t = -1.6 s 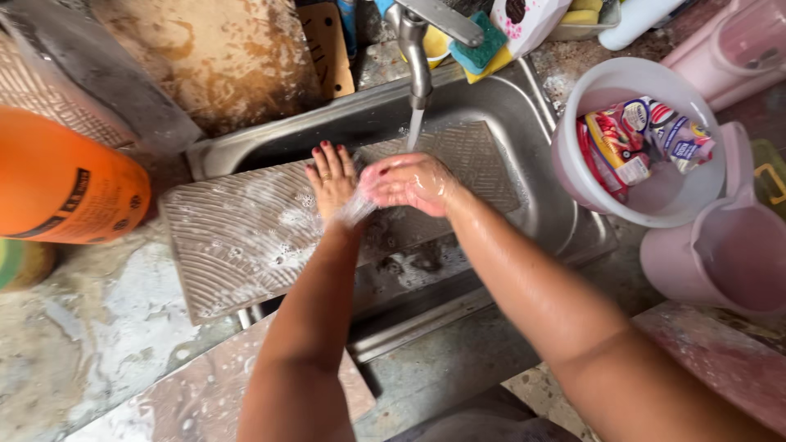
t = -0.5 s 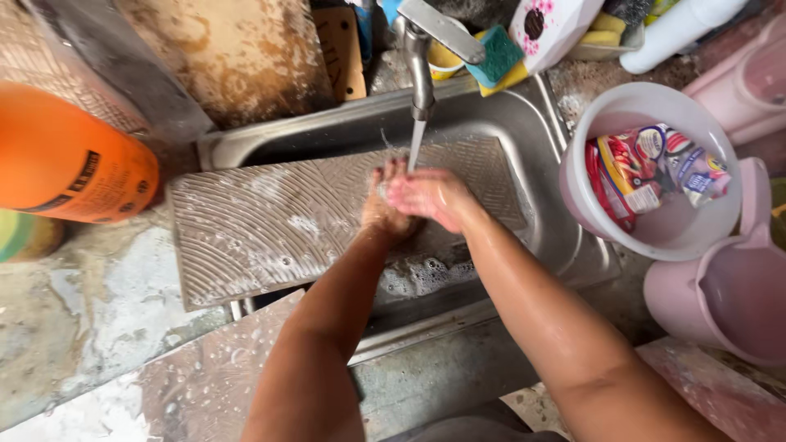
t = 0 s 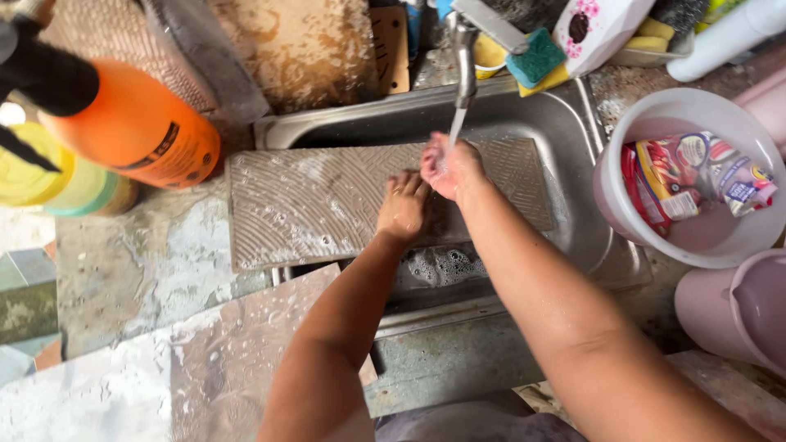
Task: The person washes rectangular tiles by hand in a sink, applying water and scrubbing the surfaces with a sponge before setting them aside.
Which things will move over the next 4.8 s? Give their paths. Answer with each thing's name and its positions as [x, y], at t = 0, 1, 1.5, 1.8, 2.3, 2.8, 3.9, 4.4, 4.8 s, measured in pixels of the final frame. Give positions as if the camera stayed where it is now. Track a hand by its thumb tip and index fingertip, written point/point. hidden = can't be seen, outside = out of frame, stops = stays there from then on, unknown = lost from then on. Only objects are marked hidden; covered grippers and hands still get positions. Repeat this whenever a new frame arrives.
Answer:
brown rectangular tile: [391, 200] [385, 194] [383, 200] [394, 200] [384, 198] [412, 203] [364, 237] [468, 165] [562, 125]
left hand: [427, 207]/[426, 182] [367, 208]/[336, 184] [362, 186]/[332, 168] [398, 208]/[362, 177] [255, 169]/[223, 159] [248, 204]/[247, 220] [162, 275]/[164, 284] [246, 229]/[249, 230] [326, 172]/[331, 182]
right hand: [434, 132]/[426, 141] [446, 148]/[436, 152] [399, 137]/[382, 143] [456, 136]/[455, 143] [505, 222]/[500, 233] [543, 211]/[524, 205] [533, 222]/[530, 217] [670, 173]/[671, 156] outside

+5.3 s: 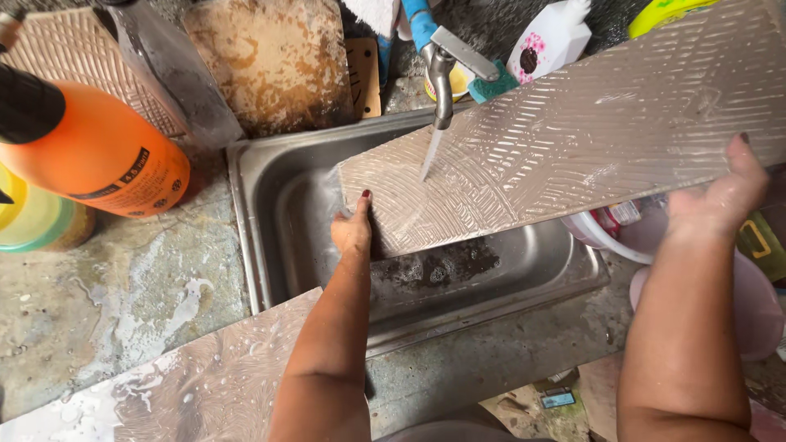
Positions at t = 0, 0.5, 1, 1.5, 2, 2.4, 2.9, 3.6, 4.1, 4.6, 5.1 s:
brown rectangular tile: [565, 145] [549, 155] [556, 158] [551, 162] [556, 161] [541, 161] [533, 167] [529, 171] [534, 170] [544, 164] [556, 163]
left hand: [368, 197]/[349, 215] [351, 213]/[344, 220] [356, 218]/[347, 223] [388, 208]/[358, 210] [414, 165]/[407, 152] [412, 158]/[407, 156] [407, 157]/[406, 159] [383, 176]/[346, 177] [363, 192]/[332, 199] [442, 162]/[424, 132] [361, 237]/[341, 246]
right hand: [737, 138]/[733, 112] [710, 139]/[700, 114] [713, 149]/[701, 121] [706, 154]/[691, 128] [700, 158]/[690, 133] [694, 156]/[679, 131] [694, 169]/[682, 147] [676, 173]/[666, 149] [680, 164]/[667, 142] [695, 163]/[674, 140] [699, 162]/[687, 144]

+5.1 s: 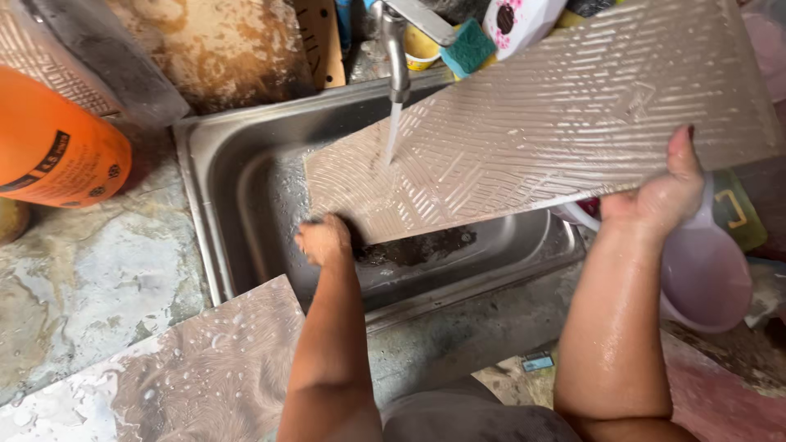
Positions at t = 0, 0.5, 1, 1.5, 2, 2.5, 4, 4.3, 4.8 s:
brown rectangular tile: [531, 133] [534, 140] [544, 143] [462, 148] [400, 172] [321, 206] [222, 281] [228, 283] [231, 280]
left hand: [328, 218]/[309, 228] [320, 229]/[308, 253] [268, 221]/[289, 223] [231, 218]/[245, 220] [171, 270]/[190, 258] [95, 323]/[105, 309] outside outside outside
right hand: [687, 129]/[674, 107] [700, 134]/[678, 106] [747, 164]/[729, 133] [672, 147]/[658, 124] [609, 128]/[592, 112] [523, 148]/[506, 134] [395, 195]/[399, 184] [387, 202]/[391, 189] [393, 200]/[378, 195]

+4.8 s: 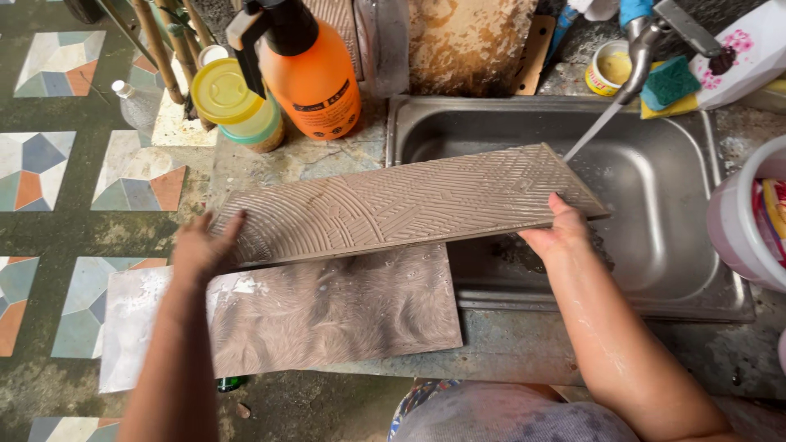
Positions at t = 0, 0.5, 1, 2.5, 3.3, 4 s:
brown rectangular tile: [408, 205] [395, 213] [364, 204] [422, 207] [417, 183] [327, 170]
left hand: [247, 218]/[209, 212] [368, 250]/[368, 222] [372, 220]/[354, 219] [377, 183]/[363, 179] [223, 188]/[180, 186] [151, 181]/[127, 188]
right hand: [553, 193]/[537, 187] [559, 200]/[542, 194] [734, 58]/[748, 18] [614, 132]/[599, 108] [604, 101]/[587, 89] [479, 114]/[483, 125]

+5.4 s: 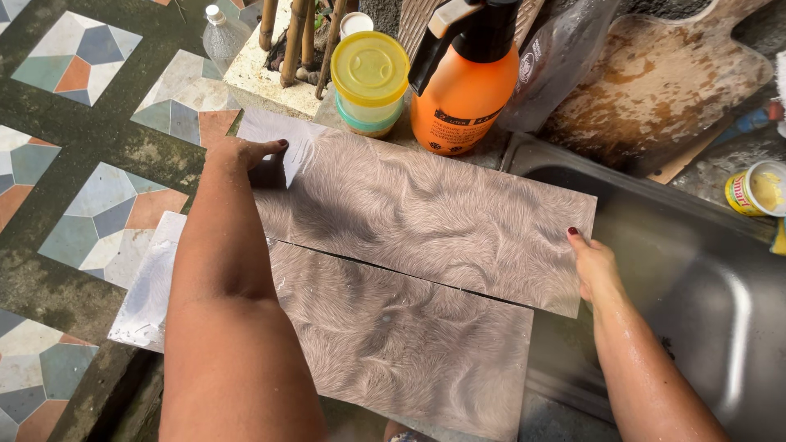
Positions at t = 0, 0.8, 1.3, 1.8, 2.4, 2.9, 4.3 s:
brown rectangular tile: [325, 325] [331, 324] [343, 321] [360, 298] [507, 277] [510, 279] [744, 299]
left hand: [288, 148]/[245, 153] [163, 214]/[134, 229] [162, 253]/[142, 268] [185, 212]/[169, 230] [517, 202]/[512, 194] [575, 206]/[555, 194] outside
right hand: [571, 233]/[579, 242] [626, 290]/[594, 298] [519, 340]/[524, 329] [600, 322]/[606, 319] [709, 301]/[699, 306] [690, 305]/[688, 309] outside

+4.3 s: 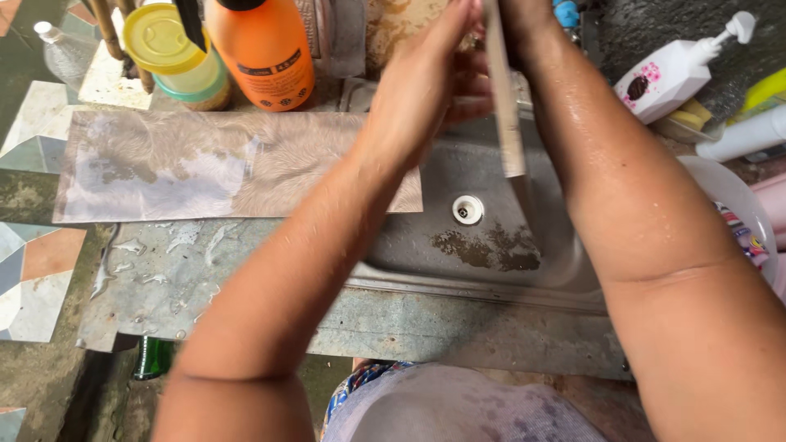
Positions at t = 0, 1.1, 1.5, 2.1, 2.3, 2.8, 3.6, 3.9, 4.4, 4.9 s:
brown rectangular tile: [246, 165] [265, 182] [266, 224] [226, 250] [218, 246] [214, 148] stops
brown rectangular tile: [513, 135] [520, 127] [495, 142] [464, 118] [460, 112] [404, 139] [429, 194] [420, 202] [416, 191] [424, 186]
teal scrub sponge: [623, 110] [623, 110] [623, 110] [623, 110] [623, 110] [623, 110] [623, 110] [623, 110] [623, 110] [631, 88]
left hand: [451, 8]/[482, 39] [369, 220]/[366, 213] [341, 280]/[348, 272] [264, 348]/[274, 339] [256, 347]/[270, 345] [227, 204]/[256, 197] [303, 150]/[308, 156] [315, 150]/[313, 157] [290, 149]/[285, 161] [299, 140]/[298, 151]
right hand: outside outside/[498, 14] outside/[463, 21] outside outside [370, 5]/[379, 48] [550, 251]/[548, 252] [544, 262]/[518, 277] [597, 177]/[614, 167] [634, 101]/[635, 95]

